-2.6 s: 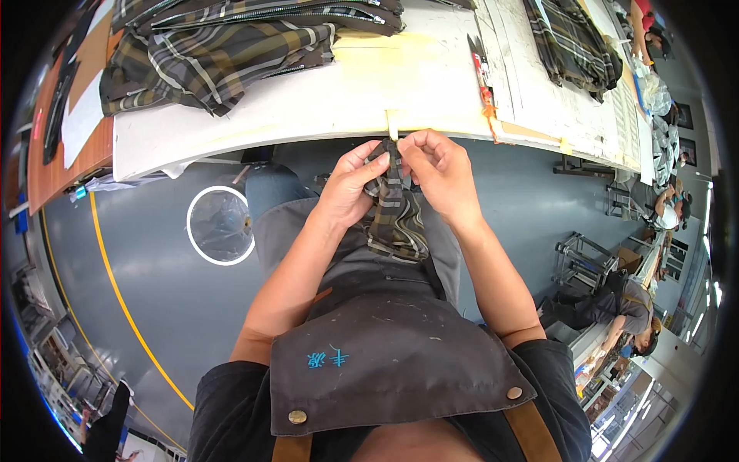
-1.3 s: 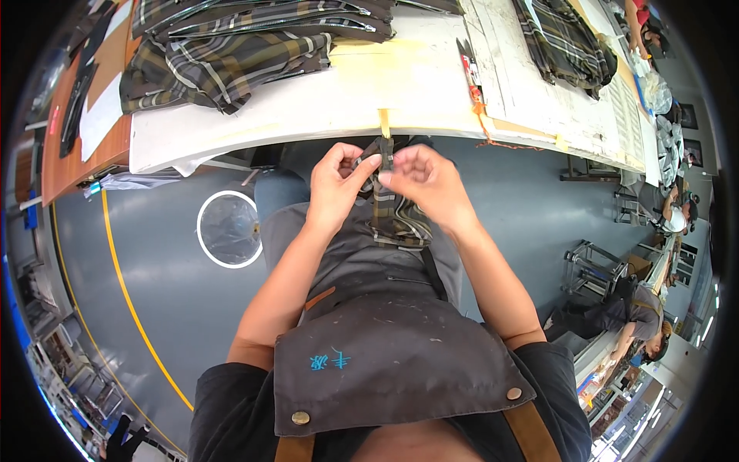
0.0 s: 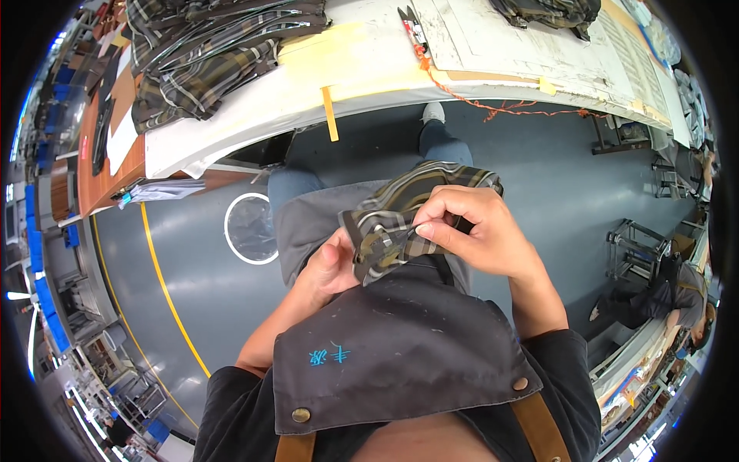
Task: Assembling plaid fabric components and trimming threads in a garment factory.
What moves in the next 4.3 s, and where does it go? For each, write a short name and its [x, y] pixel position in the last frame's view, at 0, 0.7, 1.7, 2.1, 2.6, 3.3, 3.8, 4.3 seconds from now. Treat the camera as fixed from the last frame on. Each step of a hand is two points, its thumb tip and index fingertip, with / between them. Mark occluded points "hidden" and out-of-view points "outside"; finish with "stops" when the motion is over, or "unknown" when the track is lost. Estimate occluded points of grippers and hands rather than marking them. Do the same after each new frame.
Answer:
olive plaid fabric piece with zipper: [402, 217] [387, 227] [380, 220] [377, 224] [389, 228] [379, 218] [374, 215] [369, 217]
left hand: [325, 247]/[394, 216] [340, 224]/[381, 206] [318, 205]/[367, 199] [335, 206]/[375, 201] [345, 203]/[377, 200] [346, 194]/[373, 195] [336, 186]/[366, 190] [332, 191]/[356, 189]
right hand: [424, 230]/[426, 226] [413, 227]/[415, 213] [413, 239]/[410, 220] [410, 245]/[414, 235] [448, 218]/[445, 216] [408, 230]/[414, 216] [405, 241]/[400, 237] [398, 223]/[401, 214]

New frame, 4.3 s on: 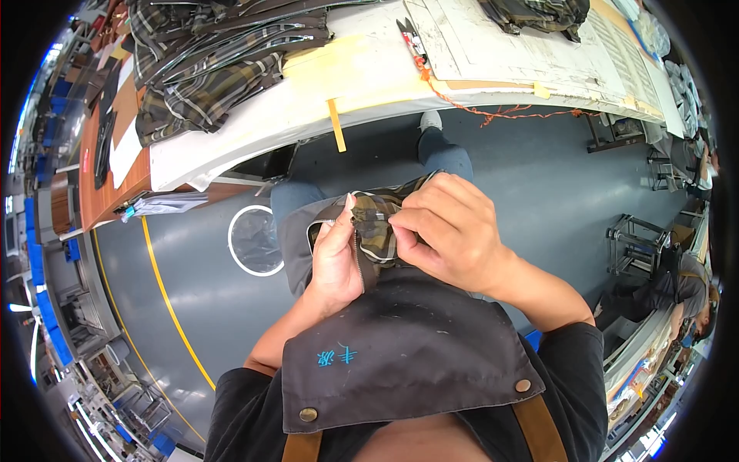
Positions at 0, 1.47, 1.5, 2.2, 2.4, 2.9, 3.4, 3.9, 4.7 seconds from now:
olive plaid fabric piece with zipper: [379, 224] [371, 225] [371, 224] [380, 230] [383, 235] [386, 245] [389, 239] [388, 255] [389, 258]
left hand: [340, 200]/[364, 198] [333, 196]/[364, 197] [335, 197]/[366, 198] [342, 202]/[386, 196] [340, 213]/[391, 201] [346, 205]/[388, 199] [337, 213]/[380, 200] [345, 214]/[386, 205] [327, 218]/[360, 218]
right hand: [407, 229]/[410, 220] [398, 245]/[398, 233] [397, 246]/[396, 235] [381, 211]/[371, 194] [385, 215]/[383, 210] [369, 238]/[365, 211] [366, 208]/[361, 198] [368, 243]/[356, 205] [417, 278]/[416, 250]

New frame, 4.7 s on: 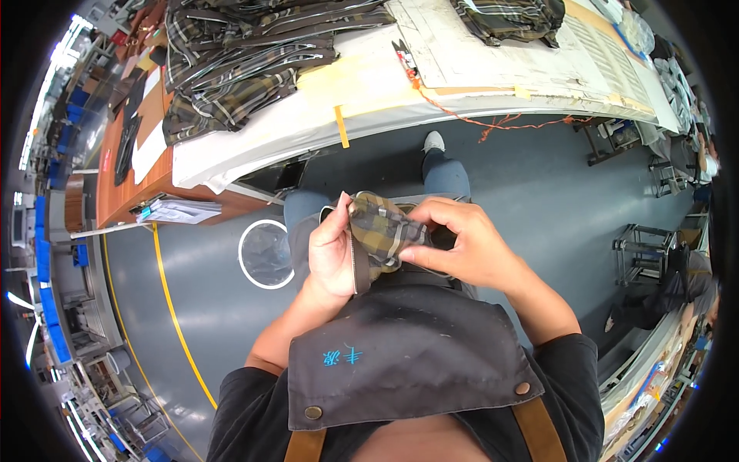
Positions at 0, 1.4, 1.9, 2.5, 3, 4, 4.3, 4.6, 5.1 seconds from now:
olive plaid fabric piece with zipper: [385, 231] [429, 247] [395, 223] [382, 214] [379, 202] [372, 194] [357, 179] [363, 182] [372, 194]
left hand: [330, 197]/[359, 194] [379, 221]/[417, 209] [361, 195]/[391, 192] [354, 185]/[375, 185] [346, 174]/[363, 174] [346, 161]/[363, 163] [338, 142]/[350, 146] [359, 158]/[367, 155] [361, 150]/[359, 161]
right hand: [411, 250]/[409, 222] [440, 209]/[434, 195] [399, 190]/[395, 184] [383, 182]/[380, 179] [372, 169]/[374, 171] [373, 154]/[376, 162] [364, 161]/[370, 155] [378, 173]/[386, 176] [364, 148]/[370, 151]

